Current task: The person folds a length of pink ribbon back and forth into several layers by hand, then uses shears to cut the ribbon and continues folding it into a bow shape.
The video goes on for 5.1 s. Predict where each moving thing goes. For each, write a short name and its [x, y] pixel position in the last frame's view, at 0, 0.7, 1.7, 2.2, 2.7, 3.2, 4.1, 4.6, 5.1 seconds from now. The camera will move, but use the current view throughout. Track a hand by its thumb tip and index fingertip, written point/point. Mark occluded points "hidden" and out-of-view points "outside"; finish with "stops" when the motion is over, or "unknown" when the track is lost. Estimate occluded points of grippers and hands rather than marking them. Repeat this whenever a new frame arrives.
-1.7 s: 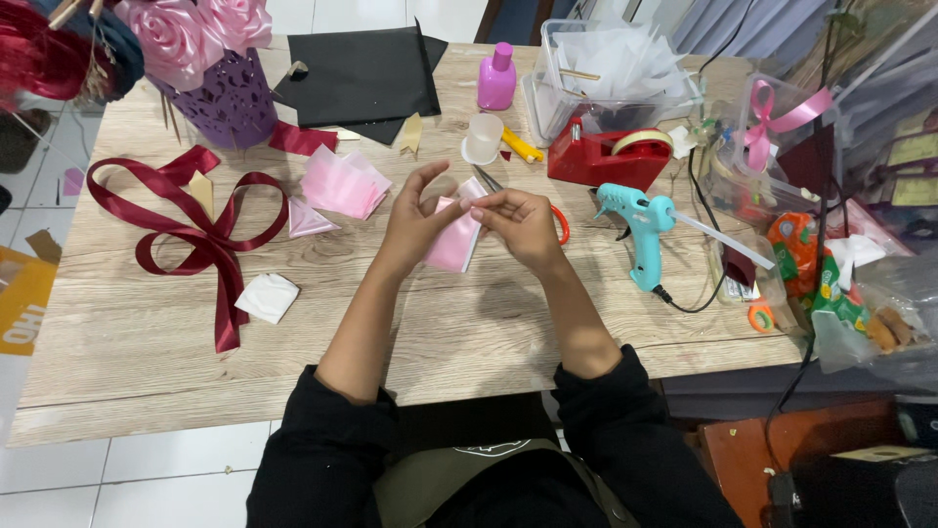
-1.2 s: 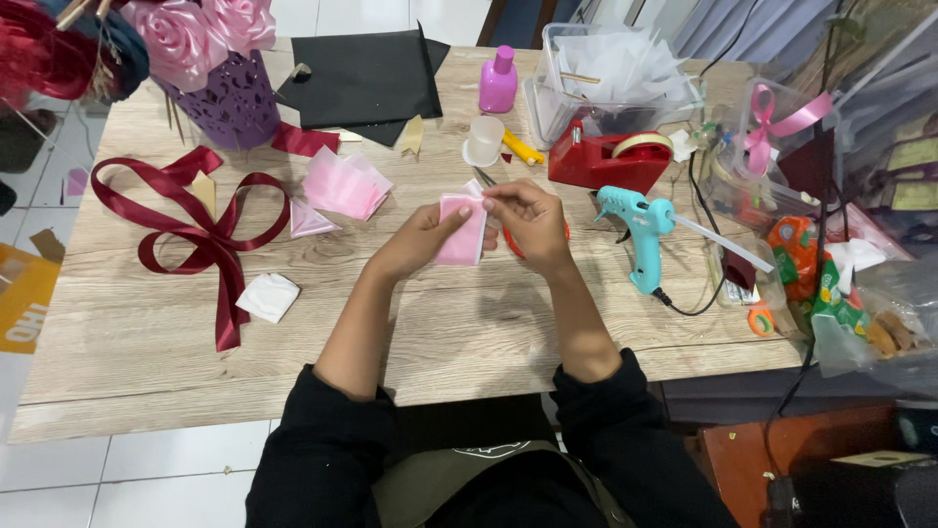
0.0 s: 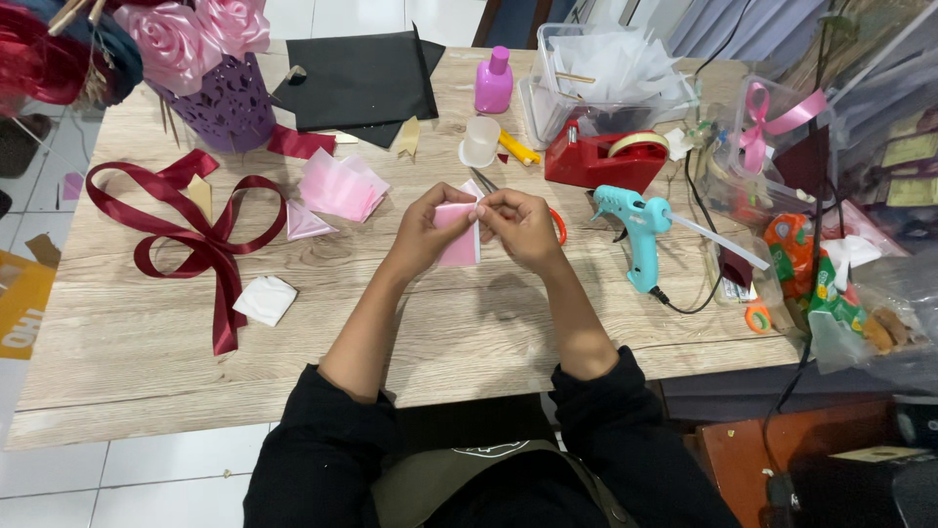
folded pink satin ribbon: [457, 239] [447, 224] [438, 218] [440, 216] [464, 235] [468, 240] [461, 240] [443, 215] [447, 221]
small white card: [476, 242] [460, 213] [441, 197] [443, 194] [482, 230] [484, 234] [477, 225] [453, 192] [454, 197]
left hand: [479, 218]/[474, 200] [447, 194]/[441, 182] [419, 183]/[409, 180] [422, 181]/[412, 179] [465, 199]/[459, 191] [472, 205]/[465, 197] [463, 199]/[458, 193] [431, 176]/[423, 167] [433, 181]/[423, 175]
right hand: [477, 207]/[477, 204] [476, 224]/[476, 215] [463, 222]/[465, 214] [467, 216]/[468, 214] [469, 204]/[468, 199] [477, 204]/[476, 206] [481, 204]/[479, 203] [476, 216]/[476, 213] [474, 212]/[477, 210]

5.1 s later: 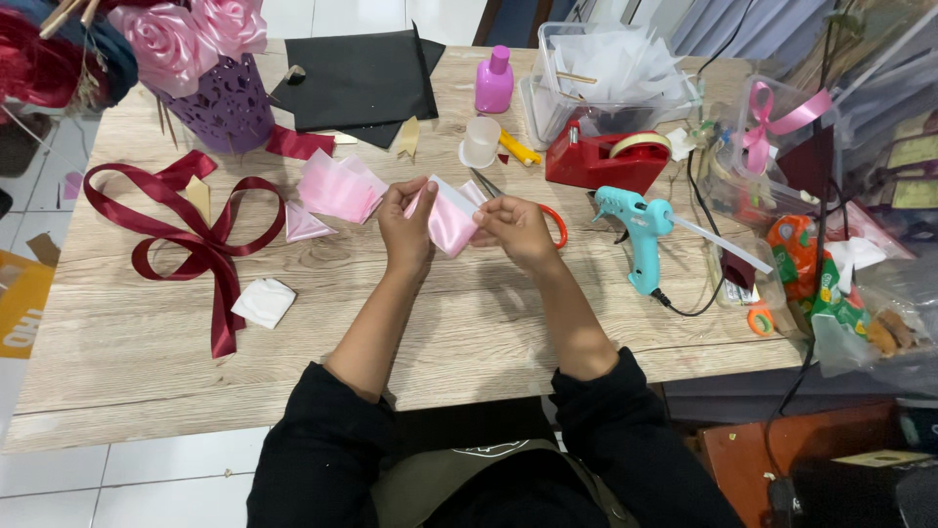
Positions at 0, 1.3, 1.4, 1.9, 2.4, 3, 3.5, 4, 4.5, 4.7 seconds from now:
folded pink satin ribbon: [447, 223] [466, 231] [467, 231] [464, 244] [474, 244] [454, 226] [452, 221] [474, 244] stops
small white card: [454, 198] [492, 236] [492, 235] [484, 240] [486, 222] [455, 196] [454, 189] hidden hidden hidden
left hand: [433, 182]/[424, 177] [452, 193]/[458, 206] [453, 190]/[461, 200] [464, 200]/[468, 201] [466, 199]/[470, 202] [426, 189]/[431, 192] [419, 184]/[425, 191] [467, 200]/[467, 205] [478, 210]/[475, 205] [480, 209]/[477, 206]
right hand: [475, 213]/[477, 212] [472, 198]/[478, 198] [471, 198]/[478, 195] [469, 202]/[470, 208] [488, 194]/[485, 203] [474, 208]/[475, 211] [480, 204]/[482, 202] [474, 197]/[480, 213] [483, 192]/[487, 212] [486, 190]/[489, 212]

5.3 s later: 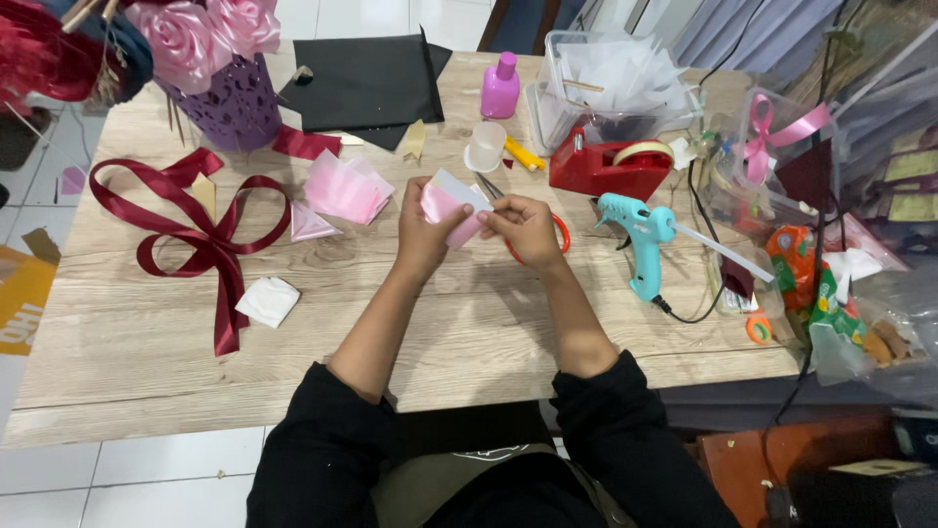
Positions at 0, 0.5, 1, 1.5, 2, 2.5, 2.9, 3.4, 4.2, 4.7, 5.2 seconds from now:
folded pink satin ribbon: [448, 214] [450, 213] [444, 212] [442, 212] [437, 215] [437, 206] [448, 213] [451, 223] [456, 246] [466, 242] [450, 219]
small white card: [460, 191] [463, 191] [447, 187] [445, 184] [439, 188] [446, 183] [465, 197] [475, 221] [484, 245] [486, 235] [461, 190]
left hand: [468, 207]/[438, 188] [471, 216]/[444, 186] [463, 203]/[427, 190] [458, 198]/[426, 187] [453, 198]/[420, 193] [458, 202]/[422, 185] [466, 223]/[445, 194] [467, 245]/[458, 213] [479, 211]/[474, 202] [470, 205]/[466, 199] [426, 185]/[420, 181]

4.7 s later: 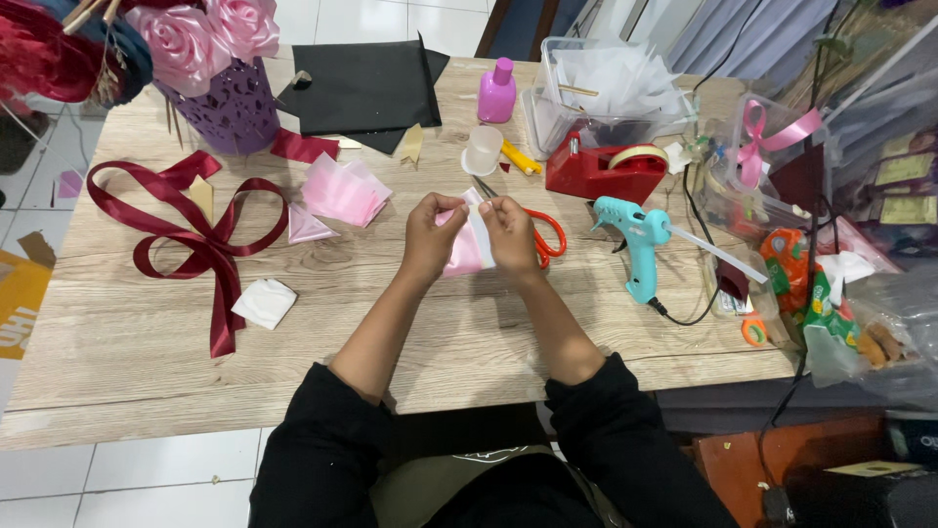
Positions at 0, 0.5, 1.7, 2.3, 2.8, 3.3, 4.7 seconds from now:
folded pink satin ribbon: [463, 246] [447, 224] [439, 220] [438, 223] [431, 225] [444, 226] [459, 250]
small white card: [482, 239] [461, 195] [440, 188] [430, 191] [412, 191] [443, 195] [481, 231]
left hand: [467, 209]/[463, 203] [423, 189]/[417, 186] [406, 193]/[408, 184] [407, 191]/[409, 195] [401, 186]/[404, 191] [431, 183]/[431, 183] [471, 216]/[470, 199]
right hand: [485, 202]/[481, 206] [475, 217]/[480, 214] [454, 221]/[468, 203] [455, 217]/[471, 208] [445, 229]/[461, 213] [470, 216]/[478, 208] [500, 197]/[492, 204]

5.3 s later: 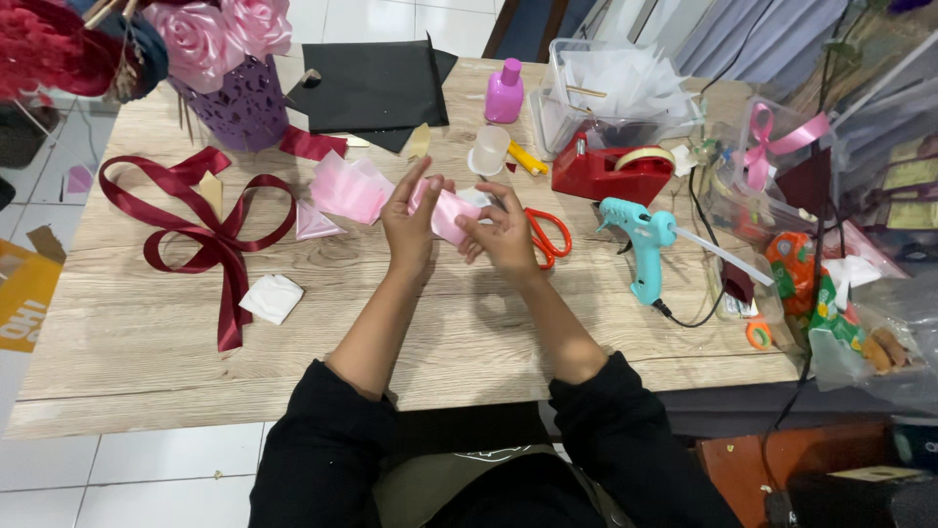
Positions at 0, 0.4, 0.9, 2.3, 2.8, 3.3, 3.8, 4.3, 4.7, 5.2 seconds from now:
folded pink satin ribbon: [447, 214] [461, 213] [466, 210] [487, 216] [499, 215] [501, 218] [503, 245] [494, 269] [456, 215] [446, 204]
small white card: [475, 202] [491, 241] stops
left hand: [438, 180]/[425, 159] [437, 181]/[441, 167] [435, 193]/[442, 170] [470, 212]/[463, 209] [487, 208]/[479, 209] [483, 213]/[475, 213] [485, 264]/[502, 249] [487, 284]/[517, 263] [454, 241]/[471, 207] [450, 231]/[455, 193]
right hand: [459, 219]/[479, 183] [483, 212]/[484, 196] [480, 210]/[474, 189] [516, 184]/[514, 212] [534, 177]/[526, 218] [530, 175]/[530, 219] [505, 197]/[525, 232] [484, 221]/[510, 248] [526, 238]/[525, 191] [515, 232]/[514, 215]

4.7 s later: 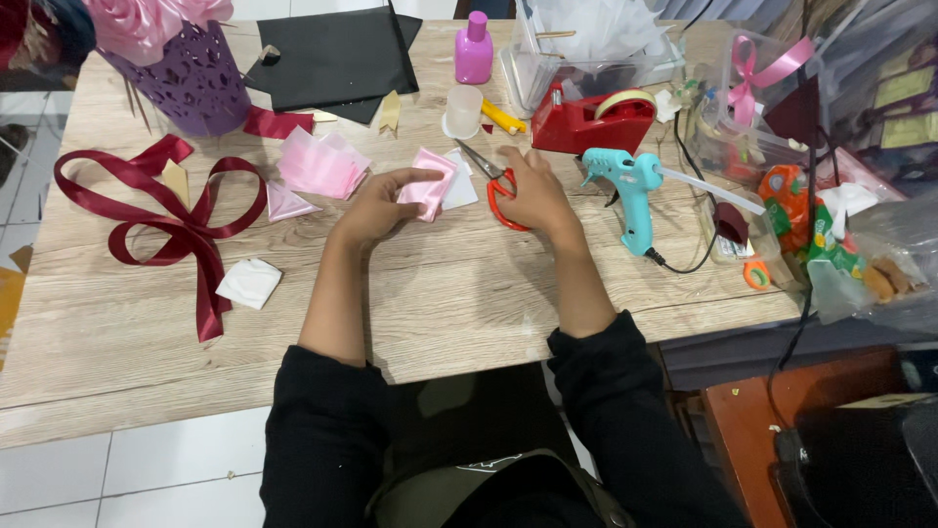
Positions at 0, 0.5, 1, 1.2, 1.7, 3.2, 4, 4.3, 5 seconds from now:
folded pink satin ribbon: [427, 183] [414, 172] [404, 165] [408, 166] [424, 175] [416, 164] [427, 167] [436, 173] [438, 175]
orange-handled shears: [500, 179] [500, 183] [485, 194] [483, 194] [478, 190] stops
left hand: [428, 211]/[442, 173] [422, 200]/[423, 161] [410, 191]/[409, 150] [412, 192]/[412, 153] [425, 202]/[431, 168] [411, 191]/[421, 158] [420, 192]/[434, 162] [428, 197]/[444, 169] [429, 200]/[447, 173]
right hand: [503, 201]/[497, 153] [489, 193]/[487, 177] [488, 161]/[504, 225] [489, 165]/[465, 226] [496, 155]/[450, 195] [486, 153]/[465, 214] [485, 147]/[480, 219] [504, 163]/[457, 191] [500, 161]/[468, 195]

